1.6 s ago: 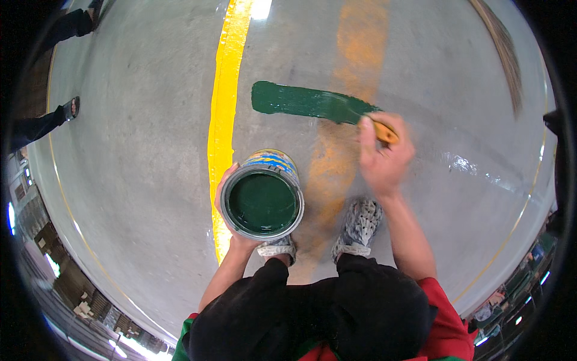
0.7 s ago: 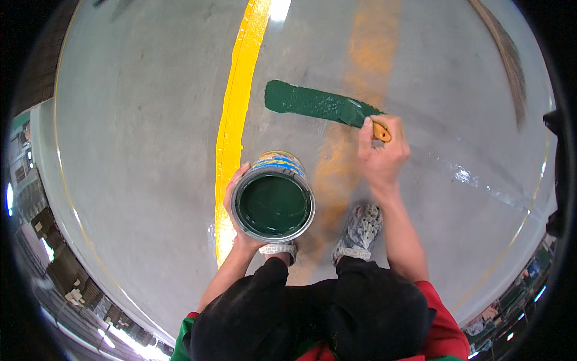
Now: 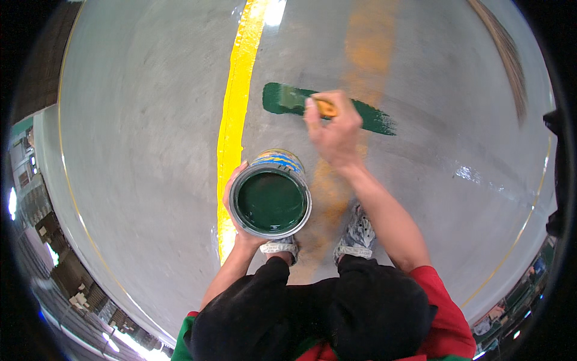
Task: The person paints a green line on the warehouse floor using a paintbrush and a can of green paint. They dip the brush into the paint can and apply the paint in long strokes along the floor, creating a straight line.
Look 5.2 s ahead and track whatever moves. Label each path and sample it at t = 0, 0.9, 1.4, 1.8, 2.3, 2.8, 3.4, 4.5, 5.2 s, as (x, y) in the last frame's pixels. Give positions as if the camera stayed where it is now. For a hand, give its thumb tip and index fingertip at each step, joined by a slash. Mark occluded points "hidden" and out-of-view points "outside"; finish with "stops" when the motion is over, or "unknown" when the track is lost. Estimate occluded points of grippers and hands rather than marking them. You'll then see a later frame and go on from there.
blue can of green paint: (271, 196) (261, 189) (267, 186) (265, 188) (264, 185) (267, 189) (267, 190) (268, 187) (273, 188)
paintbrush with orange handle: (305, 102) (363, 127) (445, 152) (414, 139) (416, 147) (478, 172) (432, 145) (449, 153) (475, 169)
left hand: (293, 217)/(235, 174) (286, 220)/(266, 191) (285, 211)/(261, 178) (289, 216)/(267, 183) (285, 213)/(264, 181) (284, 211)/(262, 178) (281, 210)/(255, 177) (290, 221)/(261, 179) (288, 216)/(251, 167)
right hand: (317, 103)/(324, 101) (372, 135)/(376, 133) (441, 157)/(443, 156) (417, 143)/(419, 142) (415, 150)/(417, 149) (479, 169)/(480, 171) (445, 145)/(441, 146) (446, 158)/(448, 158) (473, 165)/(474, 165)

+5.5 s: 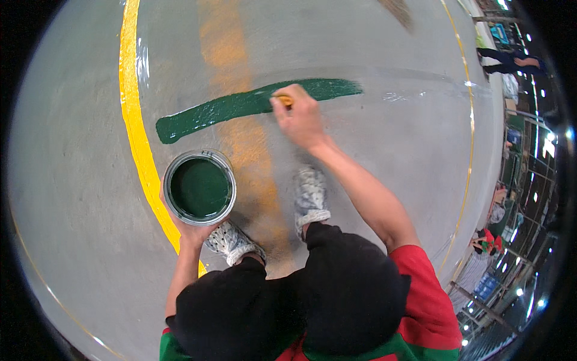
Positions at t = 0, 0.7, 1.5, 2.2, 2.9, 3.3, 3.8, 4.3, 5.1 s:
blue can of green paint: (199, 187) (157, 172) (226, 135) (288, 133) (319, 117) (292, 123) (276, 136) (268, 143) (266, 143)
paintbrush with orange handle: (278, 98) (344, 86) (333, 90) (416, 81) (384, 96) (348, 87) (356, 85) (375, 84) (355, 87)
left hand: (228, 212)/(171, 176) (185, 186)/(141, 177) (261, 157)/(224, 135) (305, 160)/(256, 113) (328, 140)/(298, 93) (313, 148)/(265, 106) (301, 162)/(246, 125) (293, 166)/(255, 135) (292, 166)/(256, 136)
right hand: (277, 103)/(281, 100) (342, 97)/(343, 96) (334, 95)/(335, 92) (437, 88)/(436, 84) (411, 92)/(408, 86) (365, 84)/(363, 83) (358, 84)/(361, 81) (377, 83)/(380, 82) (361, 84)/(363, 83)

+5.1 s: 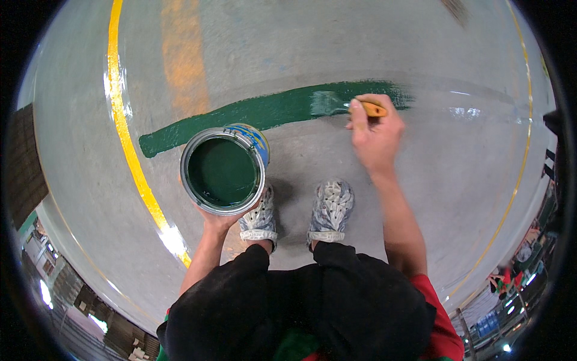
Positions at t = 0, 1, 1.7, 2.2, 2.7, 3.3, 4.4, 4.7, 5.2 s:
blue can of green paint: (225, 170) (220, 167) (223, 168) (224, 167) (222, 167) (224, 167) (225, 159) (228, 148) (212, 117)
paintbrush with orange handle: (346, 106) (329, 124) (329, 122) (409, 104) (444, 114) (439, 107) (310, 121) (441, 110) (415, 114)
left hand: (253, 195)/(214, 162) (253, 193)/(219, 161) (255, 195)/(221, 162) (254, 194)/(221, 163) (254, 196)/(217, 161) (256, 195)/(220, 161) (254, 188)/(217, 149) (251, 183)/(199, 128) (238, 145)/(202, 118)
right hand: (355, 103)/(359, 101) (342, 124)/(346, 120) (345, 122)/(346, 119) (404, 112)/(403, 107) (440, 116)/(443, 113) (440, 106)/(441, 106) (325, 123)/(329, 121) (446, 106)/(448, 104) (419, 123)/(419, 118)

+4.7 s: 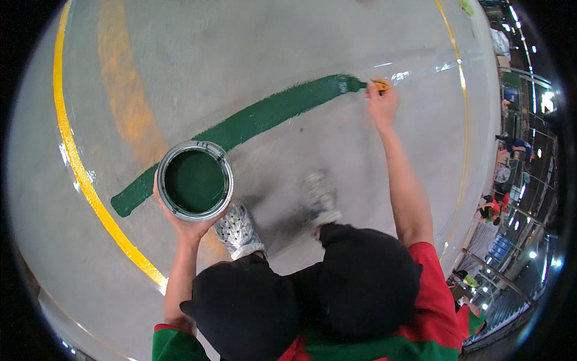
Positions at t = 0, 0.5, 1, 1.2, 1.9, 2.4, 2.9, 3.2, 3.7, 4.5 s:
blue can of green paint: (195, 180) (173, 158) (202, 123) (248, 106) (364, 96) (364, 97) (335, 100) (314, 105) (305, 109) (295, 110)
paintbrush with orange handle: (364, 86) (342, 98) (410, 67) (362, 85) (433, 84) (414, 87) (376, 81) (406, 72) (401, 74) (423, 68)
left hand: (224, 205)/(165, 171) (203, 176)/(164, 162) (241, 146)/(181, 131) (281, 133)/(248, 114) (367, 122)/(350, 71) (365, 118)/(352, 72) (351, 129)/(315, 80) (338, 133)/(286, 92) (329, 135)/(283, 100) (323, 142)/(287, 102)
right hand: (368, 81)/(369, 79) (348, 104)/(346, 100) (408, 67)/(409, 65) (364, 98)/(365, 91) (456, 87)/(457, 76) (435, 84)/(432, 79) (389, 80)/(388, 78) (404, 75)/(406, 71) (400, 73)/(400, 72) (423, 67)/(424, 66)

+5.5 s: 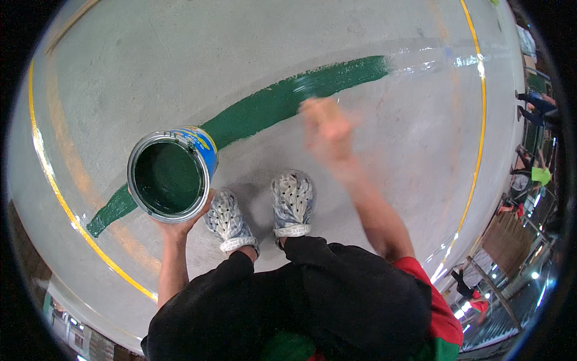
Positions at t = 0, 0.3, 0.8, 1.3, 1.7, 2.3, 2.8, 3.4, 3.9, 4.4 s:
blue can of green paint: (172, 174) (170, 174) (166, 176) (211, 159) (296, 129) (289, 92) (254, 120) (272, 124) (256, 123) (253, 122)
paintbrush with orange handle: (308, 96) (334, 90) (289, 113) (422, 67) (370, 143) (396, 77) (417, 72) (423, 69) (358, 81) (396, 70)
left hand: (205, 196)/(160, 171) (204, 197)/(164, 171) (200, 198)/(158, 172) (237, 197)/(167, 128) (303, 169)/(258, 84) (317, 130)/(249, 72) (308, 150)/(265, 118) (326, 161)/(287, 129) (305, 157)/(270, 127) (298, 153)/(263, 127)
right hand: (309, 114)/(305, 109) (341, 87)/(343, 87) (302, 119)/(302, 115) (439, 70)/(439, 67) (416, 152)/(421, 128) (415, 71)/(411, 67) (414, 79)/(416, 73) (425, 68)/(425, 66) (370, 82)/(370, 79) (396, 83)/(397, 76)

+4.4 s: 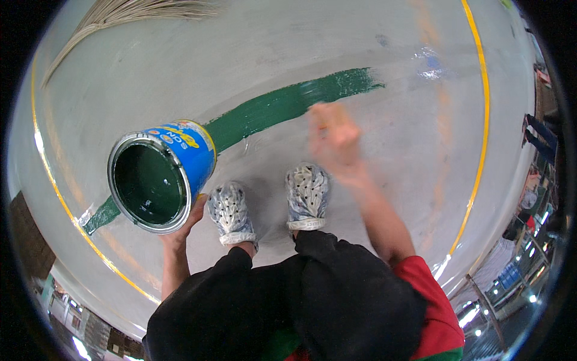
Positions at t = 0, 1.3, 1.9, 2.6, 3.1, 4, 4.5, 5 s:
blue can of green paint: (160, 176) (159, 173) (162, 171) (163, 170) (162, 171) (161, 171) (216, 146) (218, 151)
paintbrush with orange handle: (316, 102) (438, 74) (433, 75) (401, 84) (408, 79) (397, 75) (394, 79) (382, 87)
left hand: (199, 200)/(172, 177) (194, 196)/(159, 175) (200, 194)/(169, 173) (201, 194)/(171, 173) (202, 196)/(172, 175) (200, 197)/(170, 176) (246, 185)/(166, 134) (247, 187)/(170, 130)
right hand: (317, 118)/(316, 110) (434, 74)/(435, 71) (430, 75)/(432, 71) (411, 89)/(412, 84) (411, 87)/(413, 83) (403, 76)/(406, 72) (409, 76)/(411, 68) unknown

